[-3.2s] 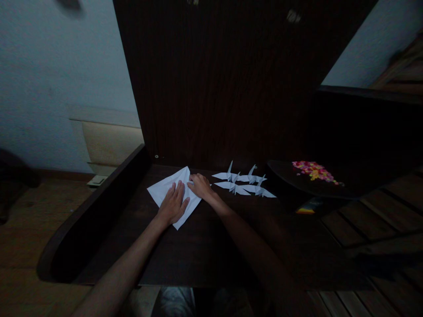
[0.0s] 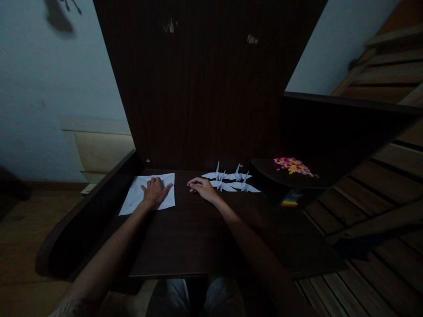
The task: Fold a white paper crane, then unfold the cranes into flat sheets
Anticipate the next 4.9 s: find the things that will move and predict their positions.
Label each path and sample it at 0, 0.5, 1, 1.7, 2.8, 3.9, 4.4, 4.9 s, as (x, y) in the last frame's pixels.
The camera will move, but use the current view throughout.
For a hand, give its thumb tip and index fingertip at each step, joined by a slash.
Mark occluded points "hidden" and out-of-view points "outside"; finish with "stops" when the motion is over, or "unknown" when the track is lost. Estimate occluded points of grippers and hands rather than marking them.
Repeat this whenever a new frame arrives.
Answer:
creased white paper sheet: (149, 193) (151, 187) (152, 183) stops
white origami crane paper: (220, 186) (220, 186) (220, 186) (219, 185) (202, 193) (195, 190) (196, 192) (203, 189)
left hand: (171, 184)/(161, 182) (173, 184)/(163, 174) (174, 182)/(162, 172) (167, 175)/(163, 176) (198, 193)/(195, 183) (188, 183)/(186, 188) (189, 185)/(190, 187) (199, 197)/(198, 182)
right hand: (190, 185)/(188, 185) (225, 166)/(222, 166) (220, 170)/(223, 167) (221, 178)/(222, 169) (210, 189)/(208, 189) (205, 194)/(206, 192) (205, 194)/(208, 191) (208, 193)/(210, 189)

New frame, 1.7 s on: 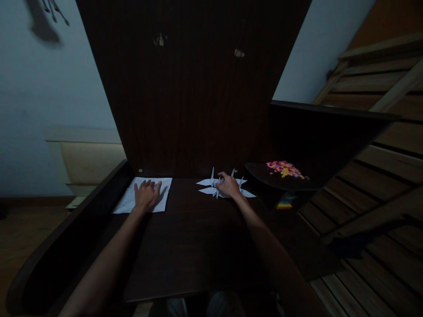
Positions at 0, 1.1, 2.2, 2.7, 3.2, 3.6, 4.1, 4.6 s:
white origami crane paper: (215, 192) (197, 202) (190, 199) (191, 201) (198, 197) (195, 201) (194, 196) (196, 193)
left hand: (160, 184)/(157, 185) (194, 202)/(190, 192) (183, 193)/(181, 198) (184, 194)/(185, 196) (195, 206)/(193, 191) (192, 207)/(193, 196) (188, 201)/(187, 189) (186, 195)/(185, 192)
right hand: (217, 185)/(216, 176) (206, 198)/(203, 197) (200, 203)/(201, 200) (201, 203)/(204, 199) (204, 202)/(205, 197) (199, 207)/(200, 200) (202, 203)/(204, 198) (208, 202)/(213, 191)

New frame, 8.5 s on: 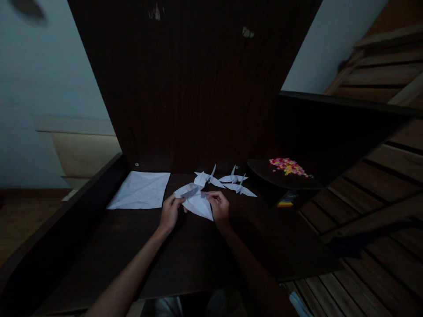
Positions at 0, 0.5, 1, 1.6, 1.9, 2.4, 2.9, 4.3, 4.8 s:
white origami crane paper: (196, 197) (203, 195) (201, 201) (200, 194) (200, 196) (200, 197) (197, 204) (195, 210) (194, 204)
left hand: (184, 197)/(185, 203) (193, 210)/(193, 213) (186, 200)/(185, 208) (188, 205)/(195, 196) (187, 200)/(191, 196) (182, 194)/(183, 191) (187, 201)/(188, 191) (188, 199)/(187, 198) (185, 193)/(183, 194)
right hand: (208, 196)/(208, 196) (205, 200)/(206, 197) (213, 194)/(211, 195) (207, 204)/(201, 200) (209, 202)/(204, 198) (215, 200)/(212, 193) (207, 208)/(198, 203) (204, 210)/(198, 206) (211, 205)/(204, 200)

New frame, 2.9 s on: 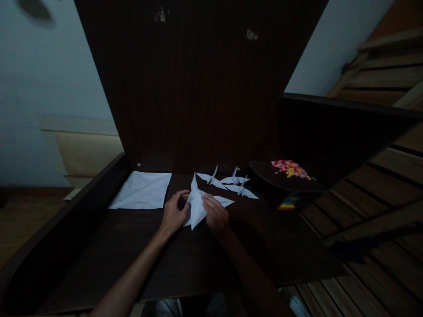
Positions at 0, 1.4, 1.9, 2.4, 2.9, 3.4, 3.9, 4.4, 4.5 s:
white origami crane paper: (198, 205) (197, 211) (196, 206) (193, 201) (197, 198) (200, 196) (202, 192) (201, 189) (201, 188)
left hand: (188, 202)/(190, 192) (190, 200)/(188, 200) (187, 194)/(184, 195) (183, 192)/(179, 193) (180, 193)/(178, 196) (191, 207)/(189, 185) (189, 205)/(190, 187) (193, 207)/(191, 190) (193, 209)/(192, 190)
right hand: (208, 210)/(199, 205) (206, 212)/(199, 208) (212, 206)/(205, 202) (215, 205)/(208, 199) (218, 200)/(216, 194) (221, 199)/(216, 192) (219, 186)/(221, 186) (213, 191)/(219, 181) (215, 190)/(219, 180)

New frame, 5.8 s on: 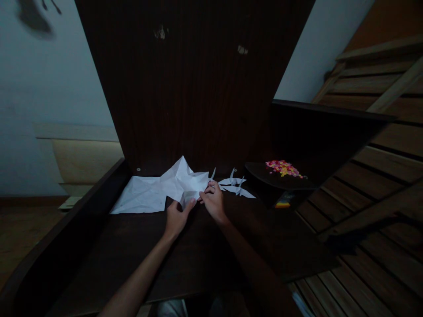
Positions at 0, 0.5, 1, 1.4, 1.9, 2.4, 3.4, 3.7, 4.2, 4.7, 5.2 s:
white origami crane paper: (184, 184) (178, 181) (192, 191) (199, 197) (200, 196) (174, 191) (141, 195) stops
left hand: (193, 200)/(189, 198) (182, 194)/(180, 195) (187, 198)/(184, 196) (192, 203)/(190, 198) (185, 194)/(185, 196) (160, 187)/(159, 192) (168, 188)/(168, 187) (166, 189)/(166, 186) (166, 188)/(159, 182) (163, 187)/(155, 180) (161, 186)/(151, 180)
right hand: (201, 192)/(207, 186) (197, 196)/(200, 193) (211, 189)/(217, 185) (210, 194)/(212, 194) (219, 192)/(222, 196) (219, 195)/(218, 197) (213, 204)/(213, 207) stops

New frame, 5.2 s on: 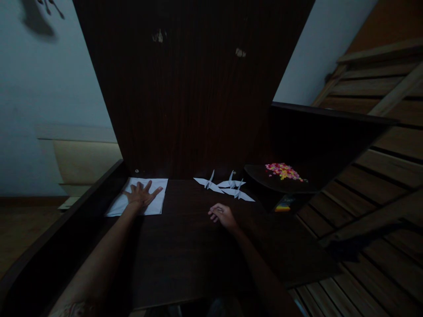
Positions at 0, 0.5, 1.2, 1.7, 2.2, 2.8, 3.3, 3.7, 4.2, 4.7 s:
white paper crane: (209, 183) (209, 183) (209, 183) (208, 183) (208, 183) (203, 199) (200, 197) (203, 198) (205, 198) (205, 195)
left hand: (159, 188)/(150, 182) (159, 189)/(148, 181) (161, 190)/(149, 182) (162, 191)/(150, 182) (169, 190)/(169, 184) (204, 204)/(202, 195) (200, 203)/(196, 198) (198, 202)/(197, 199) (200, 202)/(198, 202) (199, 203)/(188, 189)
right hand: (210, 208)/(211, 211) (210, 209)/(211, 212) (215, 189)/(213, 181) (210, 191)/(211, 186) (205, 185)/(204, 182) (211, 192)/(209, 193) (201, 203)/(204, 199) (203, 203)/(204, 203) (209, 200)/(208, 201) (208, 203)/(203, 203)

